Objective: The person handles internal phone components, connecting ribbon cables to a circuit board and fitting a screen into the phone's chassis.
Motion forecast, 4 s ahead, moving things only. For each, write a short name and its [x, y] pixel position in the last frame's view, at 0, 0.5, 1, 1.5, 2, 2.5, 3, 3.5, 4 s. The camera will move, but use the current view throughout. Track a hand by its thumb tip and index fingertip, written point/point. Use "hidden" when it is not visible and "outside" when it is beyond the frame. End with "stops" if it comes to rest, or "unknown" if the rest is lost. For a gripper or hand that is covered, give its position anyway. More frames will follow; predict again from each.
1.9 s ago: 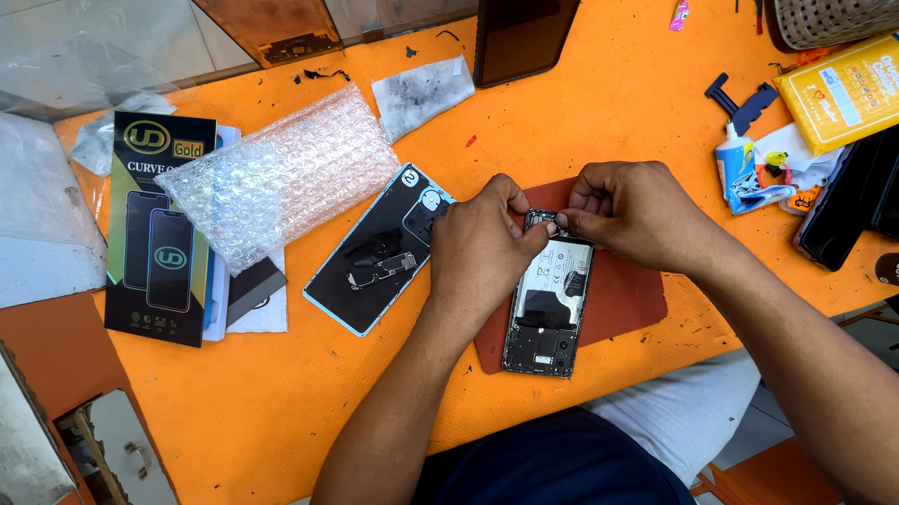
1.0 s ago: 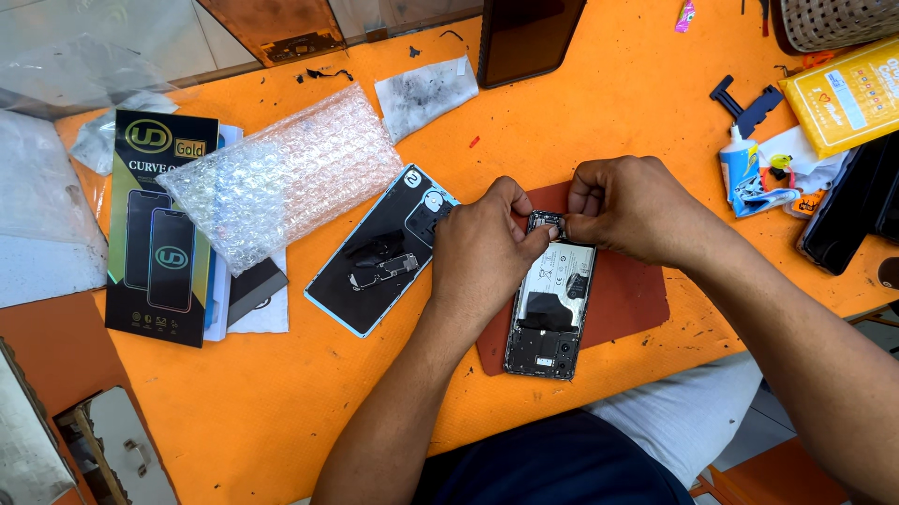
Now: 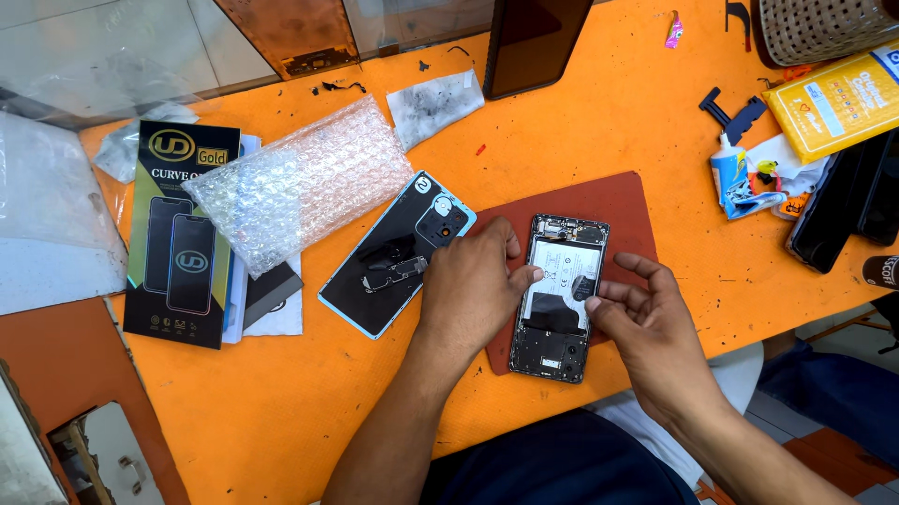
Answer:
smartphone with exposed internals and black screen: [559, 299] [571, 289] [585, 295] [584, 296] [586, 298] [587, 297] [588, 300] stops
left hand: [541, 276]/[509, 260] [562, 263]/[539, 225] [578, 285]/[574, 272] [579, 287]/[577, 279] [578, 288]/[579, 280] [586, 286]/[579, 279] [587, 296]/[583, 280] [597, 301]/[570, 293] [597, 291]/[567, 289]
right hand: [593, 303]/[614, 260] [596, 292]/[615, 233] [573, 270]/[615, 197] [571, 268]/[612, 198] [576, 272]/[610, 201] [598, 266]/[633, 196] [606, 258]/[633, 196] [604, 263]/[625, 195] [604, 259]/[633, 191]

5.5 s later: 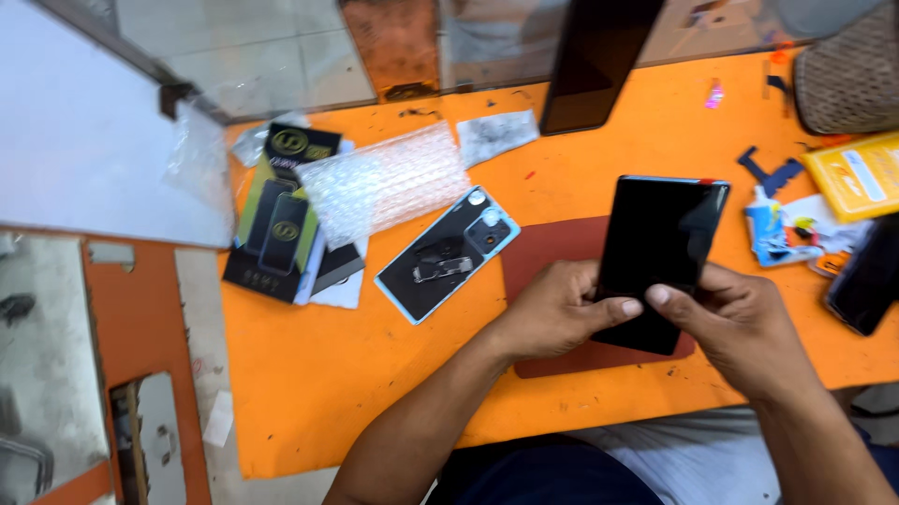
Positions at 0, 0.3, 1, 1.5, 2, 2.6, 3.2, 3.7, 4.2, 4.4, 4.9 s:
smartphone with exposed internals and black screen: [656, 264] [689, 298] [725, 386] [727, 377] [743, 389] [714, 385] [765, 411] [700, 374] [619, 226] [623, 221] [629, 247]
black plastic internal cover pieces: [442, 261] [442, 261] [462, 262] [566, 214] stops
small SIM tray: hidden hidden hidden [590, 289] [590, 289] [590, 289] [590, 289] [590, 289] [623, 287] [638, 287] [677, 285]
left hand: [637, 305]/[644, 295] [638, 345]/[646, 337] [654, 454]/[655, 453] [670, 442]/[670, 434] [662, 457]/[666, 447] [667, 447]/[680, 422] [651, 476]/[678, 455] [656, 419]/[697, 362] [637, 259]/[556, 150] [636, 261]/[637, 205] [642, 294]/[648, 285]
right hand: [663, 295]/[649, 278] [606, 245]/[598, 226] [463, 272]/[466, 256] [593, 214]/[600, 200] [462, 269]/[451, 252] [534, 281]/[532, 270] [450, 283]/[442, 266] [478, 306]/[482, 298] [648, 287]/[649, 266] [620, 305]/[619, 284] [710, 284]/[698, 281]

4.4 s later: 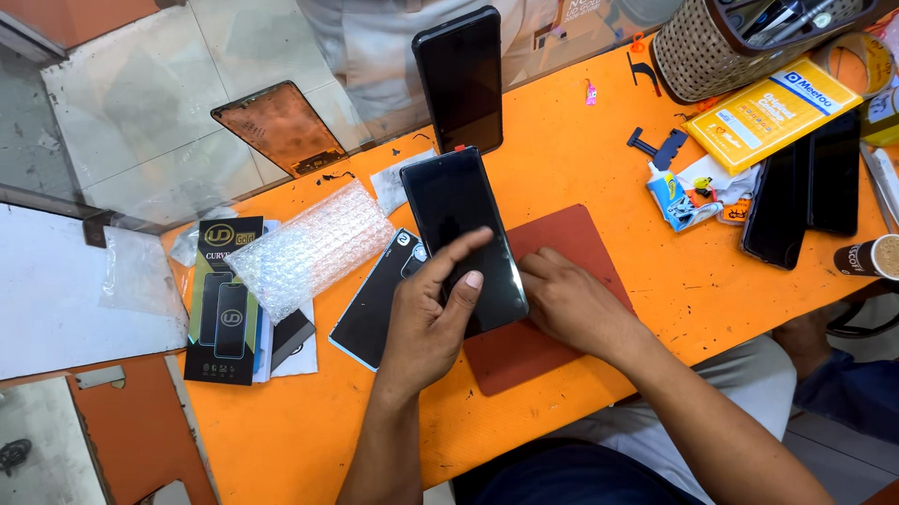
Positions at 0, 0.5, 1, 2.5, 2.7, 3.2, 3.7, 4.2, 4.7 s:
smartphone with exposed internals and black screen: [465, 241] [493, 258] [501, 269] [506, 271] [510, 272] [513, 277] [501, 268] [491, 261] [490, 260]
small SIM tray: [536, 287] [563, 276] [535, 282] [539, 289] [543, 292] [543, 303] [536, 292] [533, 277] [529, 271]
left hand: [481, 271]/[476, 224] [514, 296]/[520, 286] [527, 299]/[529, 297] [529, 301]/[531, 298] [530, 304]/[532, 303] [533, 311]/[537, 313] [526, 302]/[526, 302] [515, 284]/[520, 285] [517, 287]/[523, 282]
right hand: [522, 308]/[515, 290] [579, 269]/[571, 269] [560, 279]/[546, 274] [567, 282]/[548, 268] [576, 284]/[552, 271] [552, 311]/[547, 293] [560, 290]/[545, 280] [549, 283]/[548, 274] [537, 279]/[534, 264]

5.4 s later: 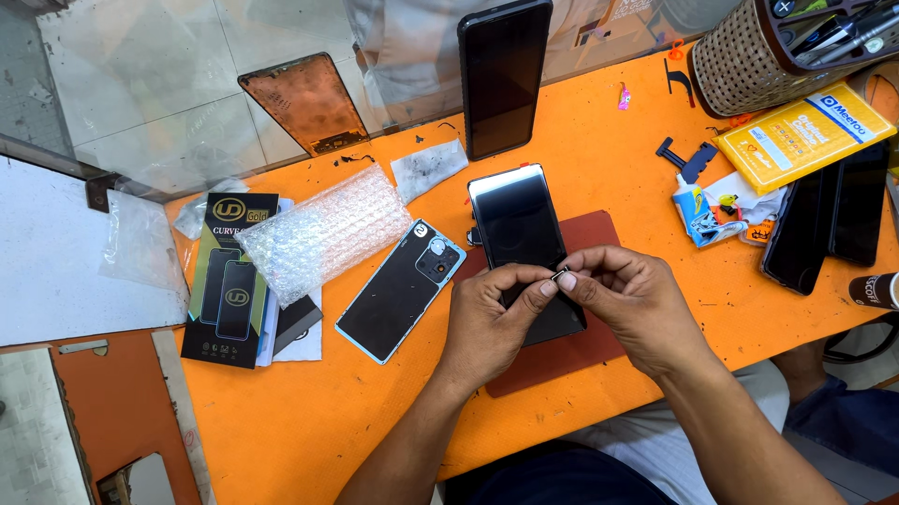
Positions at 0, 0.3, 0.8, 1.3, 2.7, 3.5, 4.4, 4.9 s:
smartphone with exposed internals and black screen: [527, 255] [522, 255] [536, 264] [537, 274] [499, 253] [536, 257] [541, 288] [530, 293]
small SIM tray: [559, 274] [557, 271] [606, 259] [597, 330] [548, 321] hidden hidden hidden
left hand: [555, 286]/[558, 282] [551, 278]/[553, 278] [541, 278]/[556, 272] [537, 280]/[549, 265] [513, 271]/[516, 253] [557, 289]/[567, 278] [540, 276]/[513, 219] [532, 275]/[544, 281]
right hand: [569, 282]/[564, 271] [575, 279]/[559, 269] [616, 262]/[613, 248] [605, 339]/[618, 309] [561, 331]/[557, 314] [627, 309]/[628, 282] [579, 315]/[568, 298] [567, 319]/[561, 299]

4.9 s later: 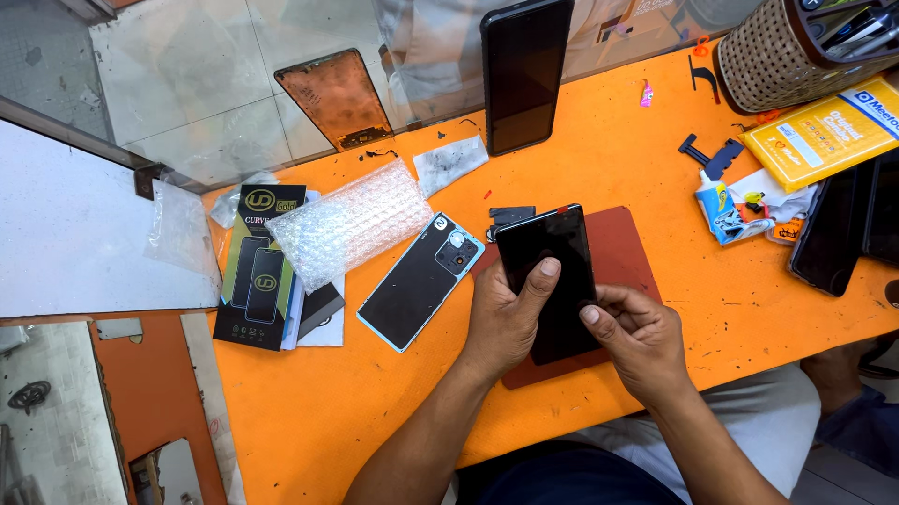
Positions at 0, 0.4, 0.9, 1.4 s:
left hand: [552, 261]/[564, 269] [552, 260]/[562, 256] [552, 262]/[560, 257] [562, 263]/[554, 245]
right hand: [589, 312]/[583, 293] [584, 315]/[596, 276] [580, 316]/[588, 276] [580, 314]/[588, 279]

